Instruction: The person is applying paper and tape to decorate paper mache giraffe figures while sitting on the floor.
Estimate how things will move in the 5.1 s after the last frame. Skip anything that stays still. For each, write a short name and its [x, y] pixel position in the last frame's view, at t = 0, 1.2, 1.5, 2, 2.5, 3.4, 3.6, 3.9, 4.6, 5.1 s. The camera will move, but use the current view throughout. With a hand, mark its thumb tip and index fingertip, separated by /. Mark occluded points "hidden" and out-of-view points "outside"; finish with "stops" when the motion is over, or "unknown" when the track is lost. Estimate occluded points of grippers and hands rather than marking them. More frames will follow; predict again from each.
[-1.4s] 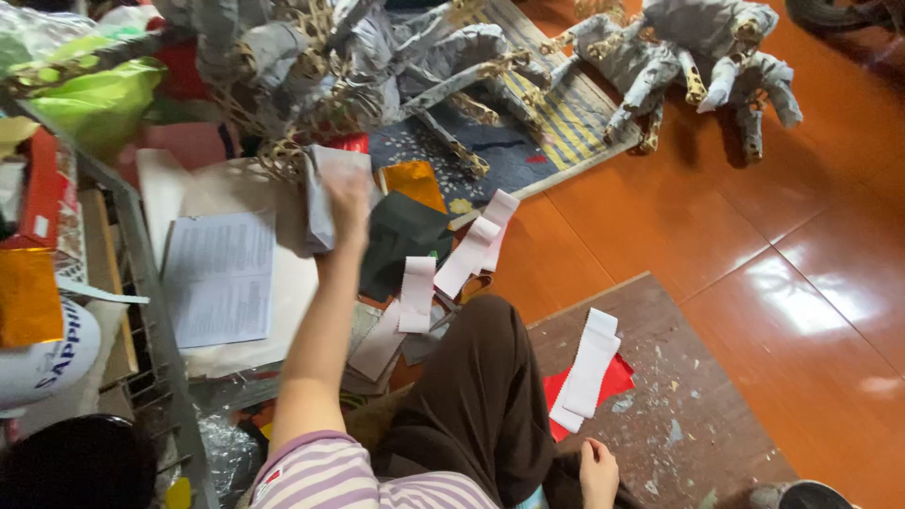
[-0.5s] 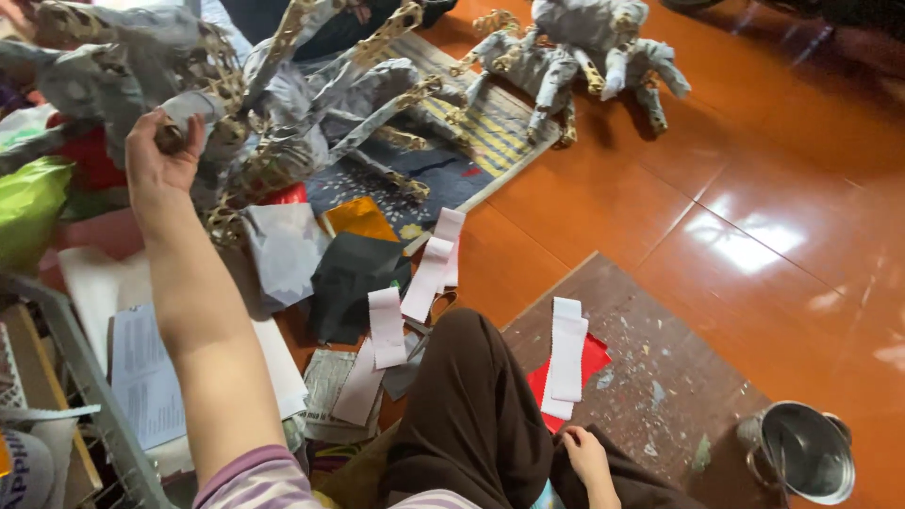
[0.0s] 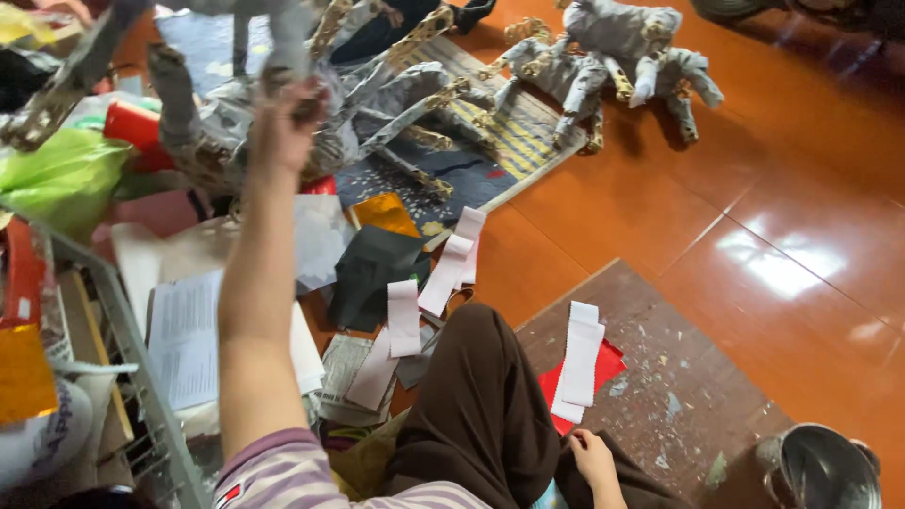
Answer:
bamboo animal figure wrapped in grey paper: [233, 17] [631, 261] [638, 265] [648, 269] [631, 266] [620, 260] [615, 261] [615, 260] [618, 267] [628, 283]
thin glue stick: hidden hidden hidden [830, 480] [816, 494] [655, 399] [639, 407] [702, 456] [786, 478] [831, 501]
left hand: [300, 88]/[293, 68] [569, 374]/[583, 362] [564, 326]/[573, 326] [631, 339]/[636, 345] [621, 343]/[626, 341] [621, 325]/[637, 349] [616, 325]/[629, 349] [608, 325]/[619, 351] [614, 341]/[617, 330] [597, 332]/[593, 319]
right hand: [568, 434]/[572, 431] [577, 431]/[578, 428] [590, 429]/[590, 430] [772, 467]/[784, 470] outside [650, 451]/[656, 442] [640, 456]/[642, 445] outside/[690, 501] [768, 507]/[757, 488] outside

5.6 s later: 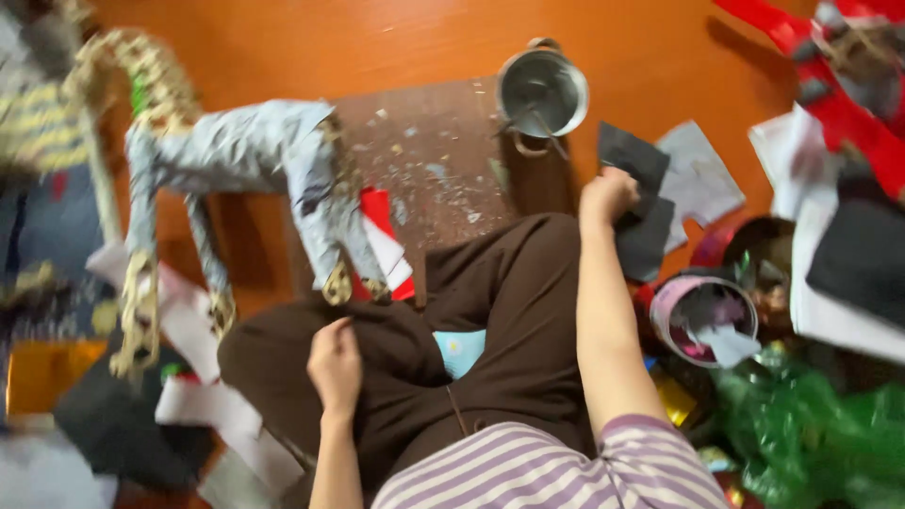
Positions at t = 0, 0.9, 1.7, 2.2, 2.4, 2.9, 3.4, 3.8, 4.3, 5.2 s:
bamboo animal figure wrapped in grey paper: [238, 148] [238, 148] [238, 148] [238, 148] [238, 148] [252, 210] [249, 212] [251, 215] [249, 211] [262, 215]
small black paper sheet: [632, 163] [401, 347] [364, 359] [355, 363] [340, 343] [350, 335] [360, 339] [369, 346] [384, 341] [367, 348]
left hand: [343, 326]/[343, 318] [393, 352]/[399, 340] [332, 359]/[353, 343] [323, 354]/[347, 334] [329, 361]/[344, 337] [352, 331]/[345, 313] [344, 327]/[308, 307] [348, 320]/[311, 295] [361, 318]/[348, 291] [358, 309]/[355, 291]
right hand: [597, 181]/[606, 170] [395, 325]/[393, 318] [373, 334]/[373, 323] [371, 398]/[348, 387] [346, 338]/[351, 327] [346, 317]/[353, 305] [344, 319]/[348, 305] [349, 321]/[353, 313] [423, 350]/[408, 338] [367, 338]/[364, 326]

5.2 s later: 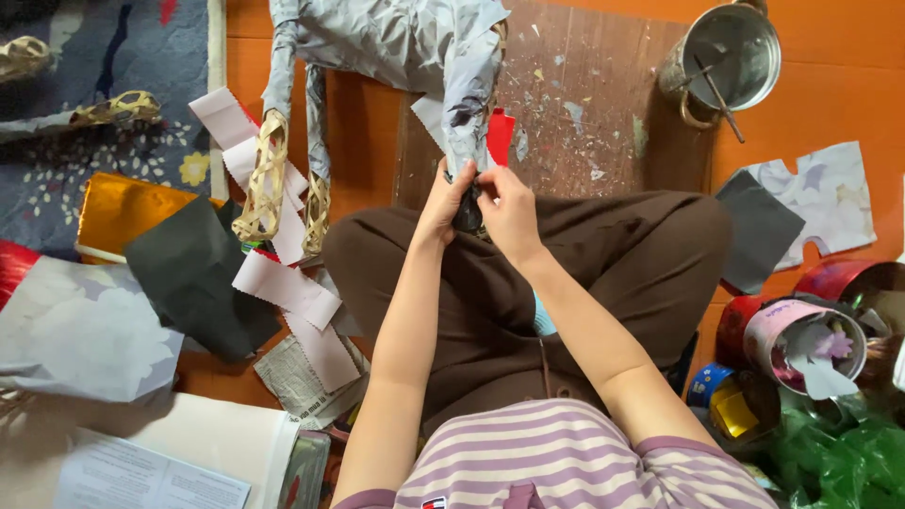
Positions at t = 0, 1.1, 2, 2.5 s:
bamboo animal figure wrapped in grey paper: [389, 37] [381, 32] [374, 48] [374, 48]
bunch of white-backed red paper strips: [252, 164] [252, 164] [255, 153] [110, 181]
left hand: [471, 162]/[462, 149] [474, 171]/[421, 138] [214, 124]/[196, 121] [96, 232]/[90, 236]
right hand: [481, 189]/[483, 175] [520, 231]/[519, 233] [512, 240]/[507, 248] [493, 230]/[499, 254]

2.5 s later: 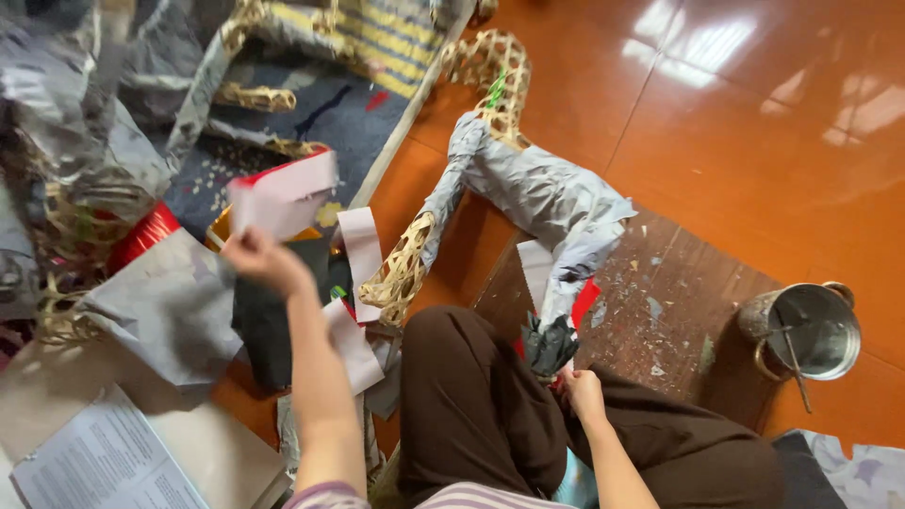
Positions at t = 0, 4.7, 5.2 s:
bunch of white-backed red paper strips: [283, 195] [657, 489] [657, 489]
left hand: [254, 231]/[247, 232] [497, 482]/[512, 469] [573, 395]/[577, 395]

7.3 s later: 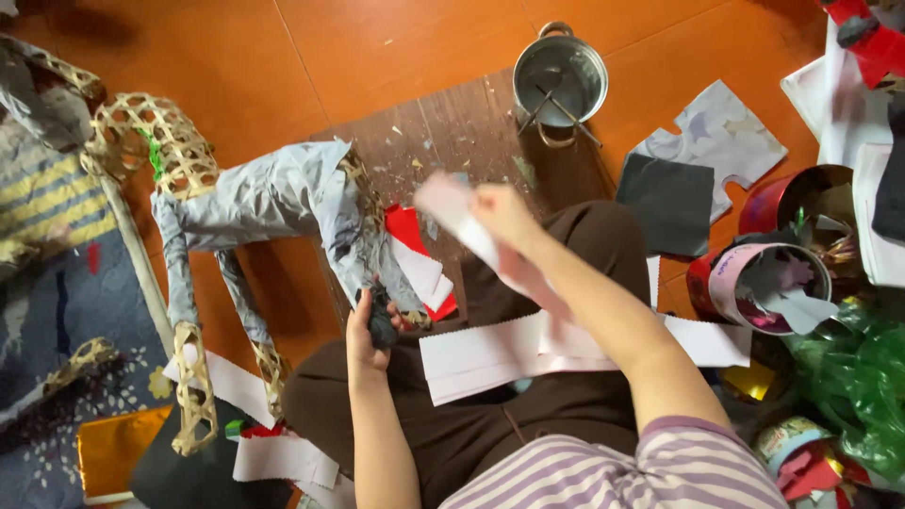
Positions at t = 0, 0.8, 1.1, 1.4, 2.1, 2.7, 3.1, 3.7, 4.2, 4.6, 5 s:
bamboo animal figure wrapped in grey paper: [254, 198] [236, 187] [238, 187] [230, 195] [283, 183] [283, 183] [283, 183] [280, 181] [288, 185] [284, 189] [275, 194]
thin glue stick: [537, 109] [548, 88] [595, 97] [594, 110] stops
small black paper sheet: [379, 320] [373, 314] [377, 318] [380, 317] [420, 298] [420, 298] [420, 298] [419, 301] hidden hidden hidden
single white-backed red paper strip: [495, 247] [562, 121] [536, 124] [548, 130] [441, 255] [464, 259] [470, 255] [468, 255] [467, 249] stops
left hand: [363, 292]/[376, 279] [360, 296]/[371, 281] [365, 295]/[374, 281] [368, 291]/[377, 292] [349, 290]/[372, 274] [377, 286]/[380, 283] [378, 289]/[372, 284] [385, 281]/[387, 265] [422, 273]/[410, 263] [400, 273]/[416, 260] [411, 283]/[401, 259]
right hand: [471, 210]/[474, 216] [551, 80]/[556, 85] [514, 91]/[515, 96] [520, 82]/[513, 85] [403, 292]/[378, 284] [444, 278]/[438, 304] [431, 267]/[427, 265] [429, 267]/[425, 269] [446, 277]/[445, 287] [386, 267]/[411, 278] [386, 267]/[394, 269]

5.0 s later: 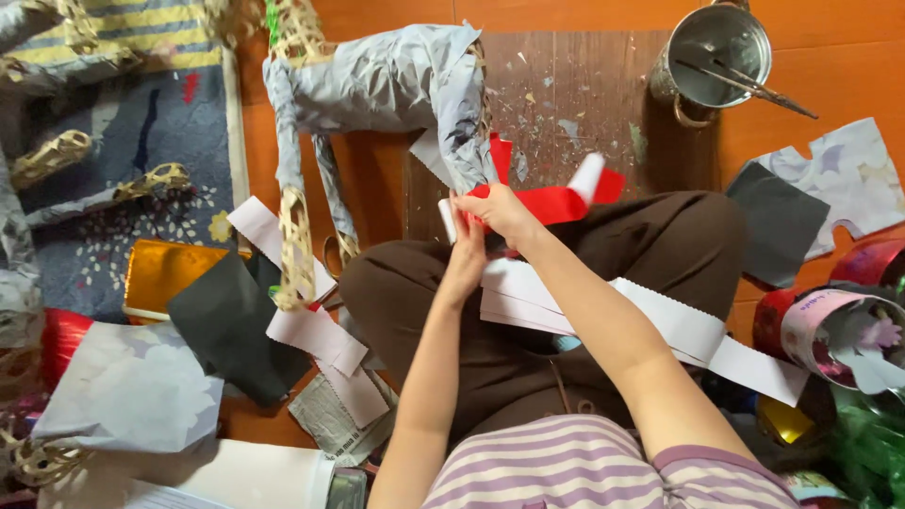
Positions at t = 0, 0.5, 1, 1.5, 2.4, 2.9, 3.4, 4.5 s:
bamboo animal figure wrapped in grey paper: [371, 85] [373, 96] [370, 107] [372, 106] [370, 102] [370, 107] [372, 120] [376, 115]
single white-backed red paper strip: [552, 204] [408, 191] [489, 160] [537, 165] [534, 191] [484, 200] [542, 143] [522, 181]
left hand: [481, 223]/[475, 196] [406, 182]/[358, 168] [467, 212]/[446, 194] [487, 216]/[486, 204] [449, 207]/[479, 195] [436, 213]/[398, 197] [529, 202]/[523, 156] [502, 222]/[475, 193]
right hand: [459, 199]/[463, 204] [454, 226]/[479, 173] [497, 197]/[489, 196] [601, 157]/[632, 124] [462, 193]/[484, 183] [462, 212]/[464, 206] [524, 193]/[511, 191] [457, 196]/[481, 198]

